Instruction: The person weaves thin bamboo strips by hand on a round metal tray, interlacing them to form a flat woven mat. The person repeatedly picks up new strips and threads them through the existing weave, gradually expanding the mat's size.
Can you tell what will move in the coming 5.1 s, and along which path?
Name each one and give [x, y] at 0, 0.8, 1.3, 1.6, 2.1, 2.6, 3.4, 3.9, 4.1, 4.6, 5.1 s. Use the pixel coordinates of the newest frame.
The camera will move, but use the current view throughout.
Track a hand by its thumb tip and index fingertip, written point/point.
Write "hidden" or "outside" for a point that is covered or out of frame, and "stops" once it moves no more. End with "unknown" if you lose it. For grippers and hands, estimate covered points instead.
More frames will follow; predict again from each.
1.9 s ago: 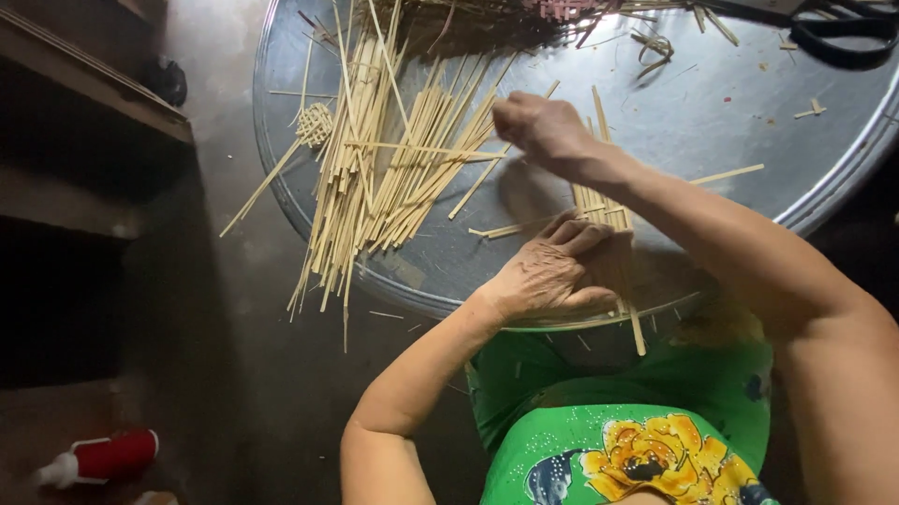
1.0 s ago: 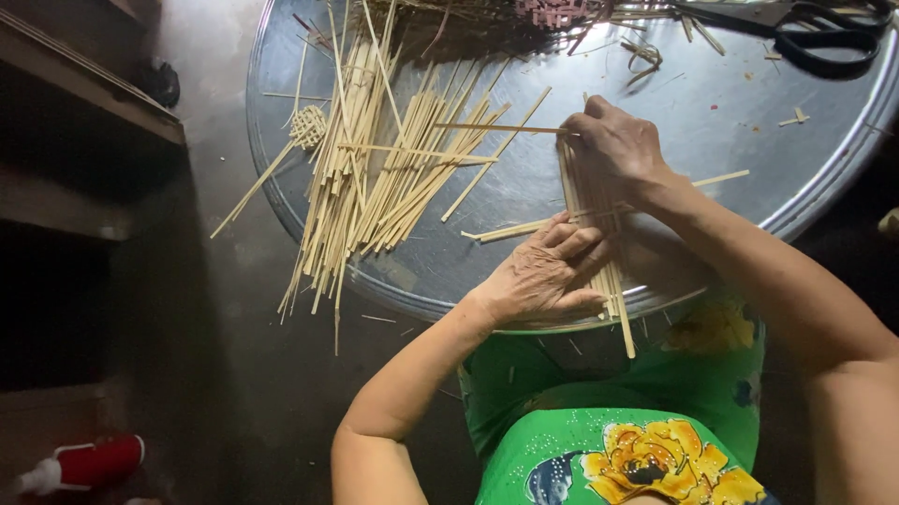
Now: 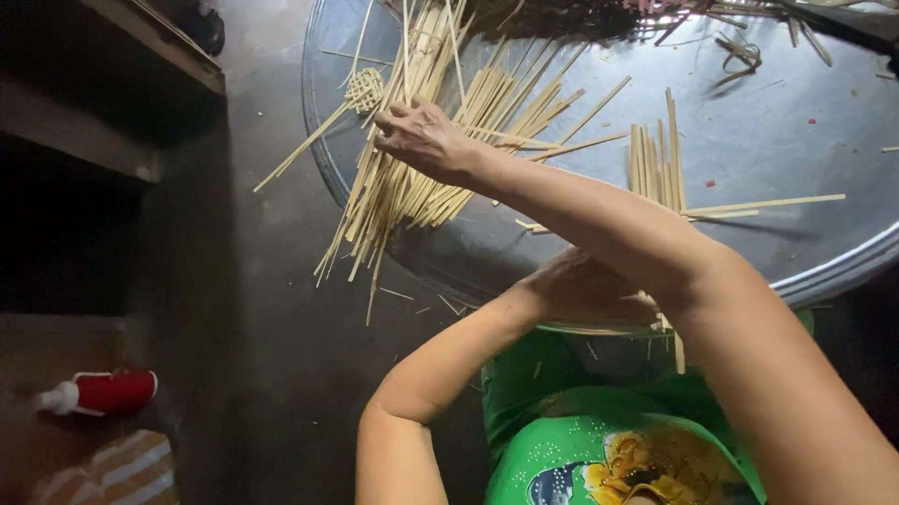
long bamboo strip: hidden [366, 188] [708, 88] [683, 192] [682, 189] [650, 127] [637, 112] [643, 104] [643, 106] [665, 101] [666, 138]
left hand: [664, 311]/[654, 279] [656, 315]/[660, 265] [661, 315]/[687, 254] [668, 321]/[695, 257] [662, 318]/[692, 253] [662, 318]/[686, 255] [667, 315]/[685, 254] [667, 315]/[693, 251] stops
right hand: [401, 141]/[386, 145] [333, 183]/[327, 178] [797, 85]/[854, 67] [884, 162]/[885, 140] [724, 181]/[714, 168] [662, 138]/[658, 140] [632, 131]/[646, 126] [639, 126]/[642, 120] [642, 127]/[643, 123] [673, 118]/[670, 124] [680, 149]/[672, 149]

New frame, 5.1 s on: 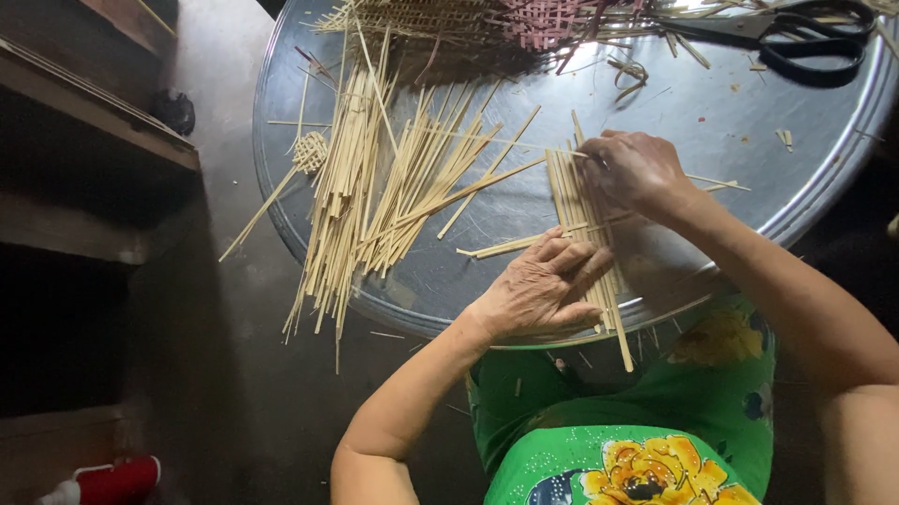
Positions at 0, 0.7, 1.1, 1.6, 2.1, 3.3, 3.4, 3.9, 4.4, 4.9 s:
long bamboo strip: [576, 153] [572, 124] [568, 113] [562, 122] [564, 116] [556, 120] [556, 119] [560, 112] [563, 116] [552, 141]
right hand: [590, 161]/[585, 161] [588, 143]/[574, 137] [580, 131]/[562, 135] [572, 136]/[560, 137] [566, 133]/[550, 137] [566, 133]/[543, 142] [562, 131]/[541, 139] [564, 125]/[547, 137] [567, 126]/[549, 140] [562, 153]/[542, 149]

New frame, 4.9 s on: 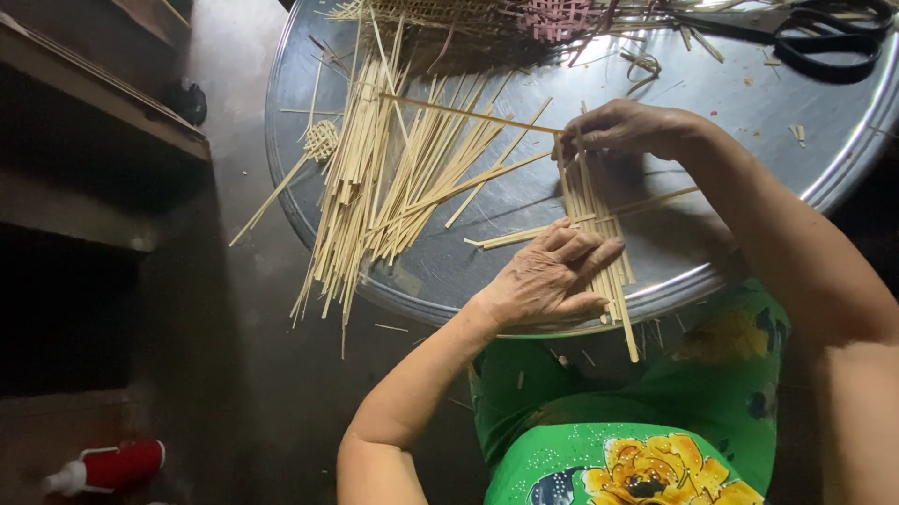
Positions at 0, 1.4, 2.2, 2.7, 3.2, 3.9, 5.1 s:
long bamboo strip: [562, 132] [599, 172] [609, 182] [606, 186] [595, 188] [592, 189] [596, 208]
left hand: [608, 308]/[622, 242] [609, 309]/[623, 242] [606, 307]/[613, 248] [606, 307]/[620, 241] [606, 307]/[621, 240] [611, 313]/[612, 254] [611, 306]/[603, 258]
right hand: [572, 144]/[552, 140] [613, 171]/[602, 164] [612, 216]/[586, 179] [708, 152]/[714, 155] [696, 161]/[697, 154] [592, 228]/[577, 188] [595, 226]/[579, 213]

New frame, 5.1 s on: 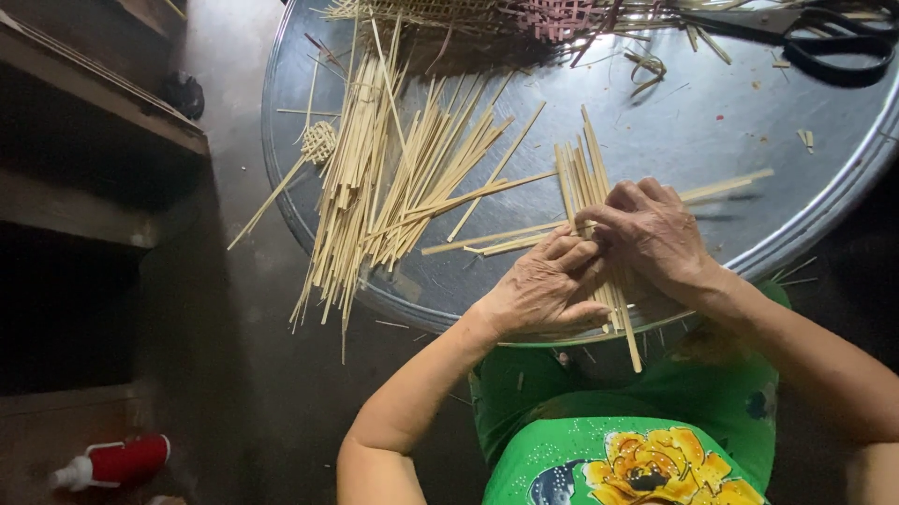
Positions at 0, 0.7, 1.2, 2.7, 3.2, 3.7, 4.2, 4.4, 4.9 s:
left hand: [613, 317]/[605, 266] [615, 316]/[615, 260] [613, 317]/[612, 260] [613, 317]/[628, 248] [614, 318]/[627, 249] [613, 318]/[629, 249] [611, 320]/[623, 252] [612, 318]/[612, 266] [597, 311]/[593, 254]
right hand: [597, 232]/[580, 220] [605, 231]/[597, 215] [598, 230]/[586, 212] [622, 229]/[628, 221] [621, 225]/[629, 218] [637, 221]/[639, 219] [623, 219]/[624, 211] [596, 232]/[592, 223] [603, 235]/[597, 227]

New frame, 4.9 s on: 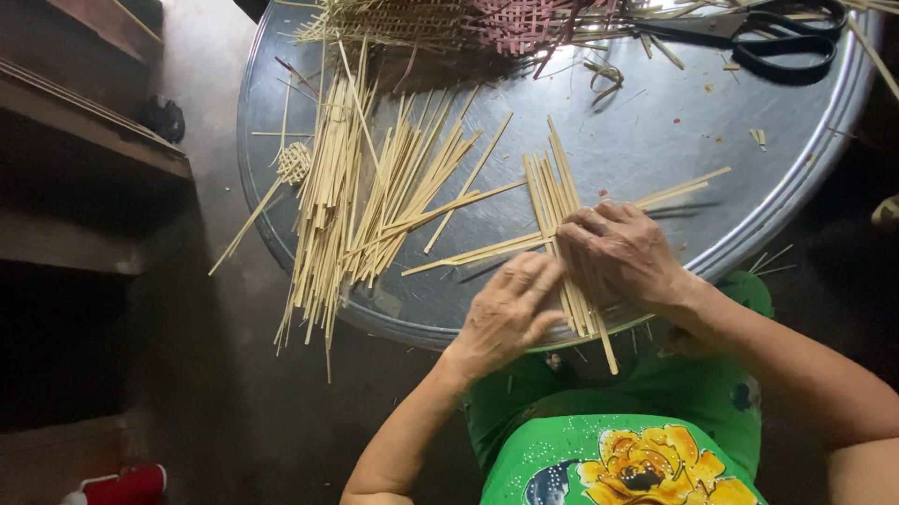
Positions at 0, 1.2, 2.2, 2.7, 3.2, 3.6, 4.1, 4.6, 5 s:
long bamboo strip: hidden hidden hidden hidden [312, 186] [297, 192] [292, 228] [365, 231] [446, 206]
left hand: [568, 317]/[562, 262] [541, 287]/[524, 247] [335, 201]/[325, 200] [318, 187]/[324, 187] [332, 153]/[332, 155] [292, 179]/[297, 177] [273, 262]/[281, 260] [361, 262]/[365, 256] [444, 217]/[450, 204]
right hand: [572, 241]/[565, 234] [567, 247]/[532, 230] [569, 246]/[531, 232] [573, 237]/[538, 226] [566, 247]/[541, 226] [573, 242]/[541, 232] [578, 241]/[547, 232] [571, 250]/[560, 236] [574, 245]/[563, 240]

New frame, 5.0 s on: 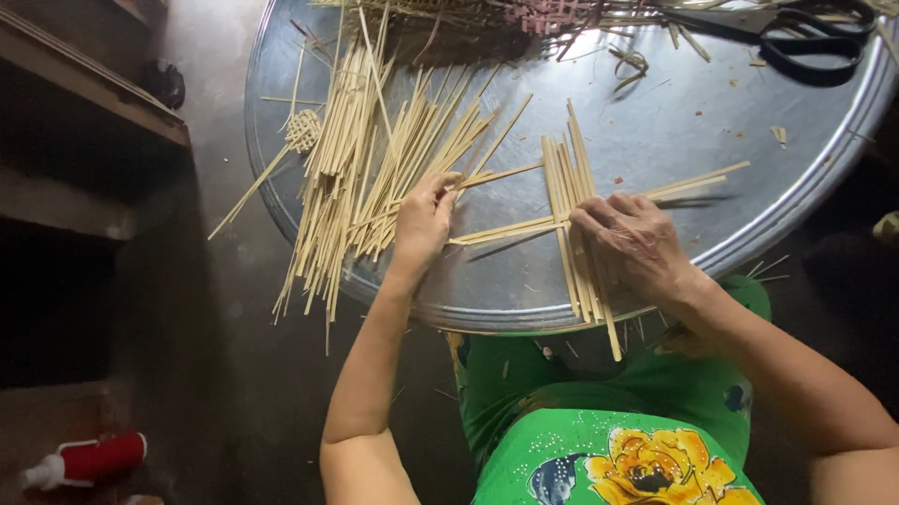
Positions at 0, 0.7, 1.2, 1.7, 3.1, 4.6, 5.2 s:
long bamboo strip: [461, 182] [491, 174] [505, 172] [498, 172] [563, 173] [536, 146] [540, 155]
left hand: [458, 193]/[465, 181] [486, 177]/[495, 163] [489, 183]/[501, 171] [484, 187]/[494, 174] [576, 172]/[573, 159] [551, 134]/[550, 130] [558, 141]/[560, 138]

